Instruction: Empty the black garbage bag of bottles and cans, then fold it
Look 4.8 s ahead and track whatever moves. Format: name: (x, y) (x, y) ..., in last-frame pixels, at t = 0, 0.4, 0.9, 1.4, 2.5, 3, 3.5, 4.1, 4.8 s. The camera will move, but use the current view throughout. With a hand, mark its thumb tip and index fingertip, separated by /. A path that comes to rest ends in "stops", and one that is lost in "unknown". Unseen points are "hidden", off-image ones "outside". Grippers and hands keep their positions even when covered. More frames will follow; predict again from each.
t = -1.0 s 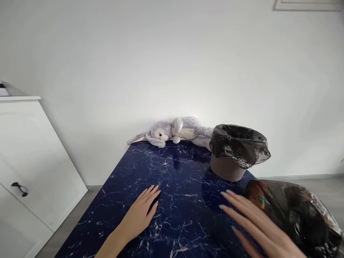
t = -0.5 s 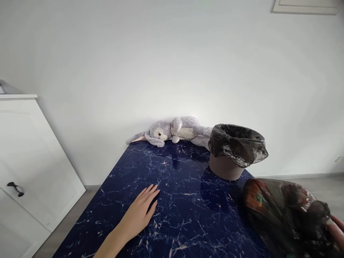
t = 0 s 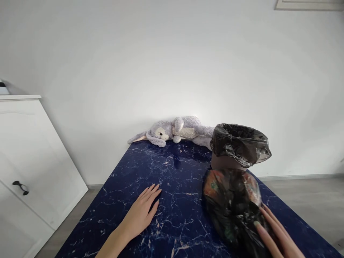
black garbage bag: (234, 209) (183, 195) (170, 190) (171, 191) (168, 191) (167, 195) (171, 191) (167, 189) (169, 200)
left hand: (159, 203)/(164, 189) (158, 199)/(160, 185) (163, 207)/(163, 193) (155, 196)/(155, 198) (148, 192)/(150, 188) (137, 185)/(132, 177) (139, 190)/(143, 182) (170, 216)/(176, 206) (155, 199)/(158, 200)
right hand: (259, 230)/(257, 205) (199, 206)/(199, 186) (186, 204)/(181, 193) (187, 203)/(185, 204) (188, 204)/(186, 206) (189, 210)/(185, 199) (188, 209)/(183, 209) (190, 203)/(190, 215) (195, 206)/(186, 208)

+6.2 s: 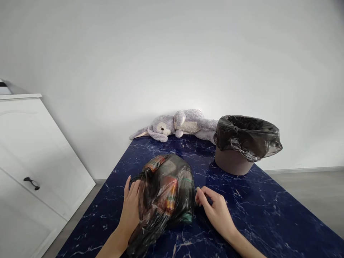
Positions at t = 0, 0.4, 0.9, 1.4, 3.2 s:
black garbage bag: (164, 199) (162, 201) (158, 202) (154, 202) (159, 199)
left hand: (148, 195)/(152, 180) (140, 189)/(147, 181) (142, 187)/(139, 178) unknown
right hand: (197, 189)/(198, 204) (194, 191)/(197, 207) (188, 201)/(189, 212) stops

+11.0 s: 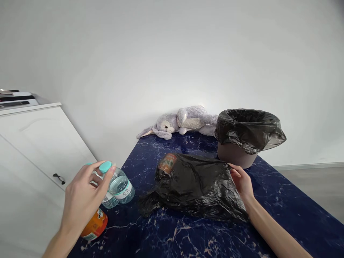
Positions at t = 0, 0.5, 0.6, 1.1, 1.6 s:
black garbage bag: (193, 186) (193, 186) (194, 186) (194, 187) (187, 182)
left hand: (114, 169)/(109, 166) (117, 166)/(110, 162) (117, 165)/(110, 161) (174, 229)/(183, 222) (190, 199)/(194, 187)
right hand: (228, 166)/(227, 165) (226, 166)/(225, 165) (226, 166)/(226, 165) (224, 167)/(222, 166) (222, 166)/(223, 170)

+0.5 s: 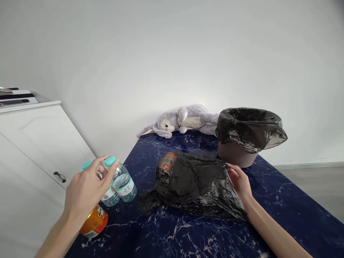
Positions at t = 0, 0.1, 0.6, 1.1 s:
black garbage bag: (193, 185) (194, 185) (194, 185) (187, 181)
left hand: (117, 164)/(110, 161) (117, 164)/(110, 160) (174, 228)/(183, 220) (190, 198)/(195, 185)

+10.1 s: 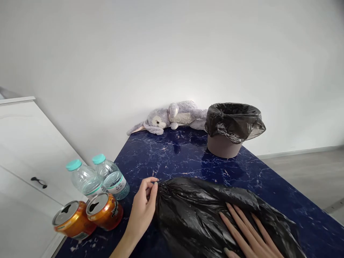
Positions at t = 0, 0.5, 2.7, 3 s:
black garbage bag: (220, 219) (220, 218) (213, 216) (215, 210)
left hand: (158, 183)/(159, 181) (169, 202)/(173, 188) (159, 213)/(162, 214) (161, 195)/(161, 206)
right hand: (227, 248)/(220, 213) (224, 233)/(211, 206) unknown

